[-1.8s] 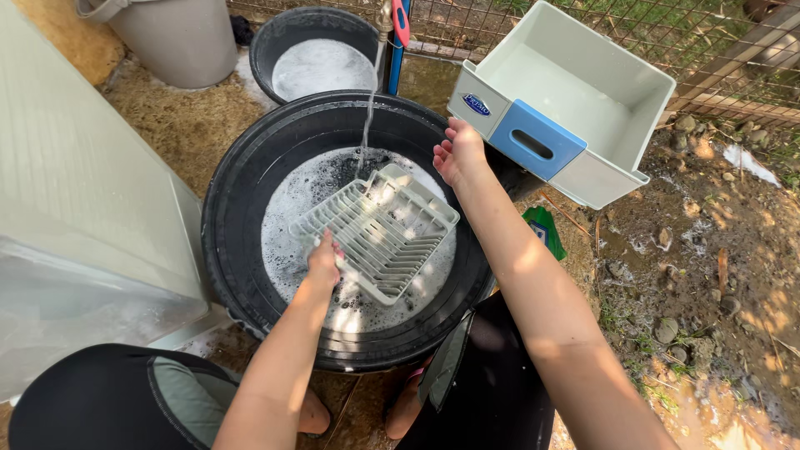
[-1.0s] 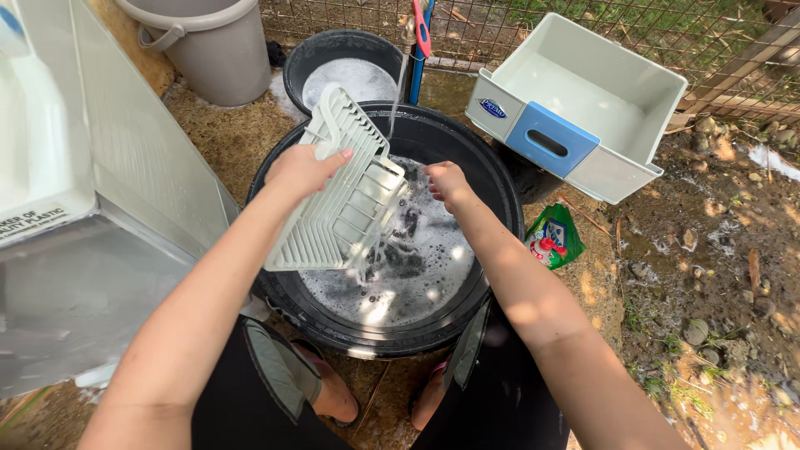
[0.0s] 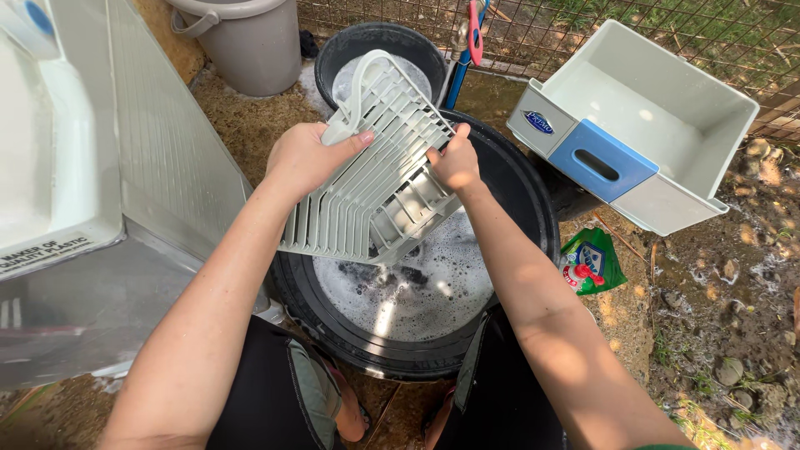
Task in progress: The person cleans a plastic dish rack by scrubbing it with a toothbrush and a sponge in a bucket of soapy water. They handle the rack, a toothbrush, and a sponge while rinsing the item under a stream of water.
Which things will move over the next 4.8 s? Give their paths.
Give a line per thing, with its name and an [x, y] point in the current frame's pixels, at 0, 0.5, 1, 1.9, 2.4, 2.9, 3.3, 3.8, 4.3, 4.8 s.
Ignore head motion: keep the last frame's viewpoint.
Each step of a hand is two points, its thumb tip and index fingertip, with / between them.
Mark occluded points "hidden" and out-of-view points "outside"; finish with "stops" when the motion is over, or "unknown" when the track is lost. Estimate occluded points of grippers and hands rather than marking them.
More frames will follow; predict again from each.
pale grey plastic dish rack: [369, 169] [376, 158] [375, 154] [389, 168] [407, 171] [396, 169] [380, 159] [365, 161] [365, 165] [352, 139]
left hand: [370, 140]/[354, 149] [390, 137]/[368, 144] [389, 134]/[365, 141] [357, 119]/[345, 150] [339, 113]/[334, 146] [327, 166]/[313, 164] [305, 167]/[284, 171] [288, 181]/[287, 169] [288, 187]/[291, 170] [292, 173]/[289, 151]
right hand: [428, 150]/[456, 130] [432, 146]/[467, 123] [436, 149]/[462, 115] [456, 134]/[492, 128] [494, 163]/[484, 180] [483, 157]/[487, 174] [466, 150]/[471, 165] [446, 135]/[450, 150] [446, 133]/[451, 148] [460, 140]/[471, 158]

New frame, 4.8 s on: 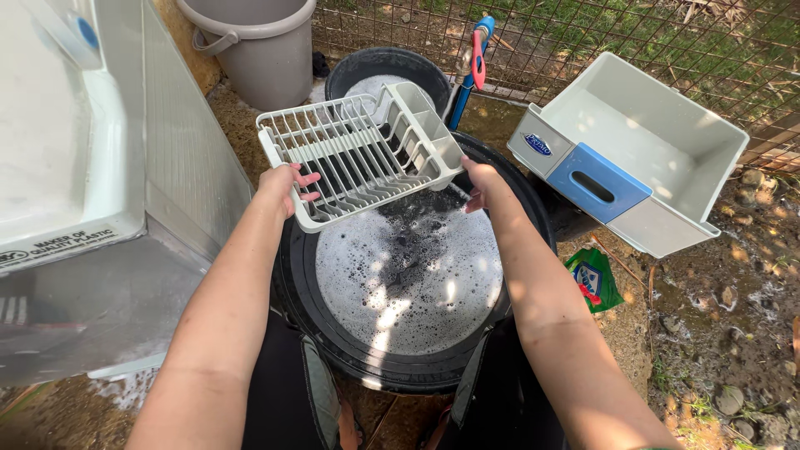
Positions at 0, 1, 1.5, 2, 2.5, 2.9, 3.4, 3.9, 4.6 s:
pale grey plastic dish rack: [360, 155] [382, 154] [368, 160] [368, 139] [359, 135] [357, 139] [368, 140] [370, 139] [407, 164]
left hand: [301, 185]/[299, 164] [313, 186]/[312, 170] [296, 188]/[299, 174] [308, 177]/[302, 156] [309, 179]/[303, 157] [308, 179]/[302, 163] [312, 180]/[306, 163] [318, 175]/[314, 159] [328, 171]/[345, 179]
right hand: [465, 158]/[476, 177] [486, 165]/[476, 160] [477, 167]/[468, 160] [479, 151]/[473, 136] [464, 149]/[459, 135] [467, 144]/[460, 130] [487, 140]/[480, 131] [489, 137]/[485, 134] [482, 142]/[495, 107]

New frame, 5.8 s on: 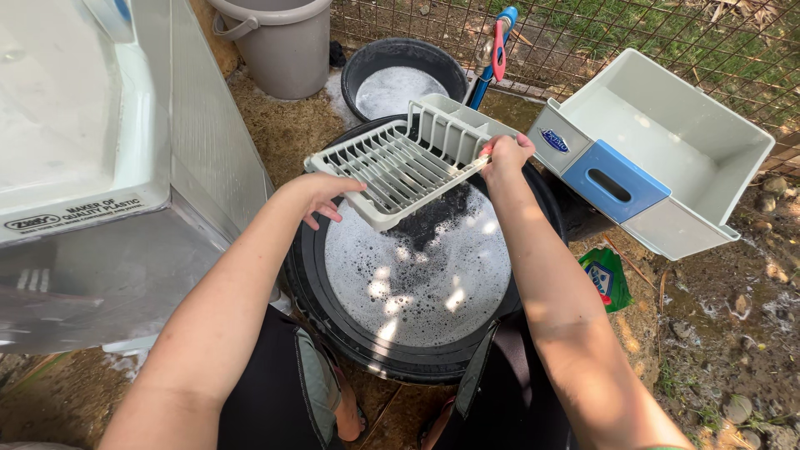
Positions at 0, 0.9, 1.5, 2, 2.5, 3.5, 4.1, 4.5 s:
pale grey plastic dish rack: [410, 160] [425, 166] [440, 160] [429, 168] [418, 152] [449, 176] [452, 178] [434, 156]
left hand: [366, 188]/[348, 192] [416, 156]/[417, 167] [422, 125]/[430, 138] [410, 124]/[421, 140] [376, 135]/[388, 145] [387, 198]/[386, 198] [387, 196]/[387, 197] [378, 156]/[376, 153]
right hand: [491, 144]/[517, 137] [492, 132]/[485, 131] [471, 165]/[479, 175] [450, 182]/[431, 205] [470, 160]/[462, 173] [510, 163]/[533, 153] [512, 168]/[532, 160] [493, 162]/[503, 159]

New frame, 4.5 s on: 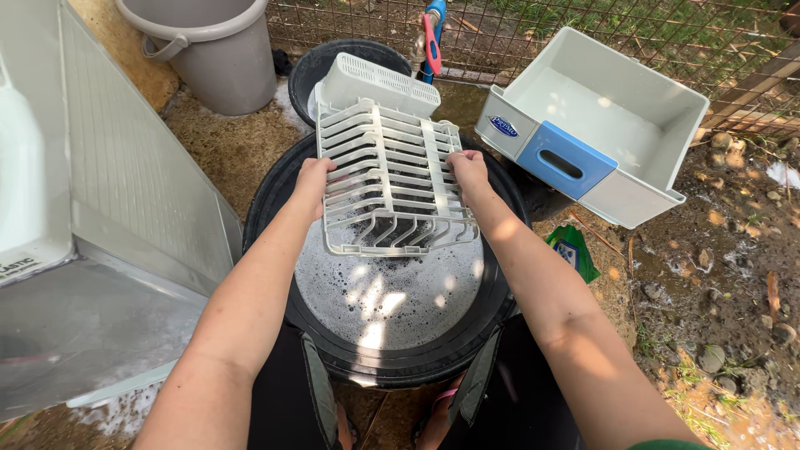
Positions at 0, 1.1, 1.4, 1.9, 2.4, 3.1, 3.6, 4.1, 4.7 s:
pale grey plastic dish rack: [390, 160] [358, 150] [354, 151] [374, 167] [395, 196] [420, 219] [414, 219] [407, 192] [362, 171]
blue and white toothbrush: hidden hidden hidden hidden [563, 366] [522, 347] [541, 334] [599, 223] [448, 148]
left hand: [333, 168]/[332, 165] [302, 137]/[328, 155] [297, 134]/[327, 153] [332, 141]/[354, 165] [349, 159]/[367, 184] [371, 175]/[382, 188] [363, 175]/[378, 192] [342, 152]/[365, 167] [297, 142]/[324, 164]
right hand: [449, 159]/[458, 155] [419, 148]/[421, 145] [422, 142]/[421, 142] [426, 116]/[419, 118] [597, 274]/[584, 274] [536, 374]/[543, 364] [554, 356]/[561, 352] [585, 223]/[571, 223] [447, 114]/[440, 120]

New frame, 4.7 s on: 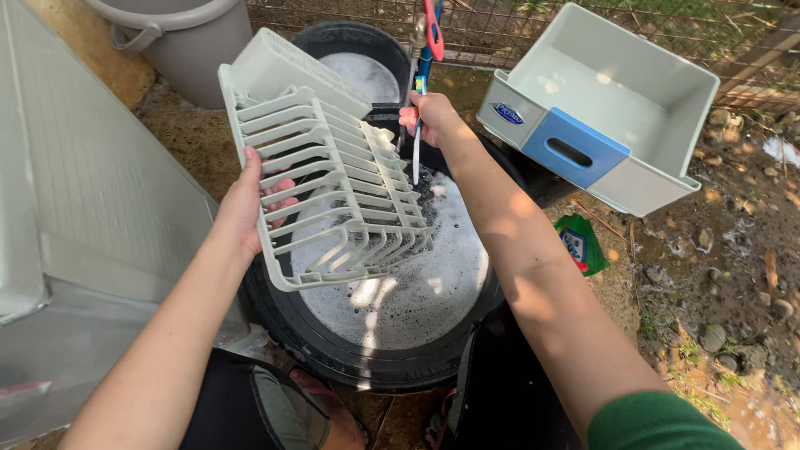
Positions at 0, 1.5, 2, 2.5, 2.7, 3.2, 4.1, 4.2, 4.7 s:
pale grey plastic dish rack: [325, 169] [312, 148] [298, 147] [294, 156] [303, 164] [300, 178] [314, 195] [320, 203] [308, 196]
blue and white toothbrush: [418, 129] [405, 37] [444, 58] [439, 241] [438, 307] [444, 153] [458, 128] [460, 125] [472, 105]
pink tap handle: [432, 30] hidden outside [385, 33] stops
left hand: [246, 148]/[282, 166] [246, 135]/[282, 149] [235, 137]/[271, 148] [239, 145]/[269, 158] [232, 148]/[266, 162] [200, 173]/[235, 188] [246, 176]/[282, 208] [263, 166]/[303, 184] [247, 145]/[288, 109]
right hand: [414, 90]/[407, 97] [371, 7]/[370, 3] [387, 18]/[396, 6] [433, 227]/[432, 231] [424, 284]/[422, 289] [443, 164]/[440, 157] [445, 124]/[414, 138] [430, 128]/[400, 137] [482, 115]/[466, 121]

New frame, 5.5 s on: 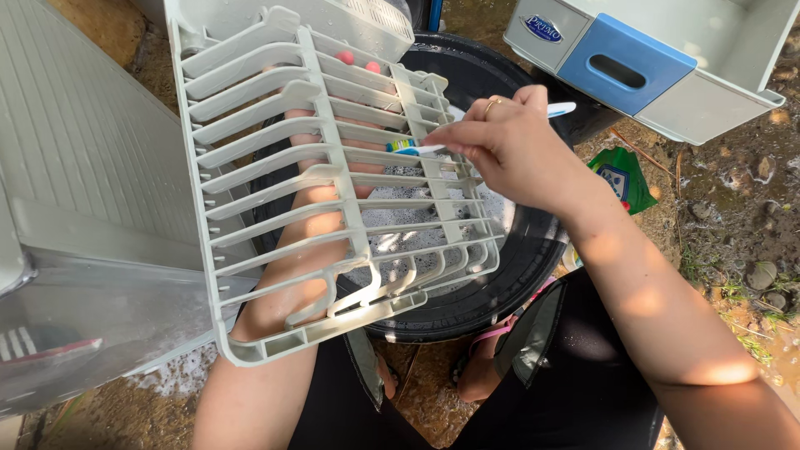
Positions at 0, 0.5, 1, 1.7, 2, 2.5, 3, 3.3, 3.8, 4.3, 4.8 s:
pale grey plastic dish rack: [325, 169] [331, 164] [315, 162] [316, 164] [323, 167] [325, 167] [324, 163] [323, 163] [324, 165] [308, 181] [304, 181]
blue and white toothbrush: [481, 129] [489, 116] [540, 86] [490, 111] [486, 121] [487, 117] [478, 118] [478, 125] [552, 68] [508, 90] [487, 114]
left hand: [292, 76]/[342, 60] [294, 82]/[337, 59] [289, 80]/[337, 61] [288, 80]/[333, 59] [291, 78]/[345, 65] [296, 76]/[351, 73] [293, 85]/[340, 67] [279, 83]/[332, 66] [281, 80]/[332, 54] [265, 86]/[324, 83] [249, 84]/[316, 81]
right hand: [456, 149]/[430, 151] [463, 134]/[441, 139] [494, 105]/[479, 105] [474, 120]/[452, 128] [466, 141]/[445, 141] [464, 142]/[442, 147] [455, 134]/[439, 138] [465, 136]/[447, 136] [533, 64]/[519, 60] [476, 99]/[464, 96] [465, 118]/[450, 109]

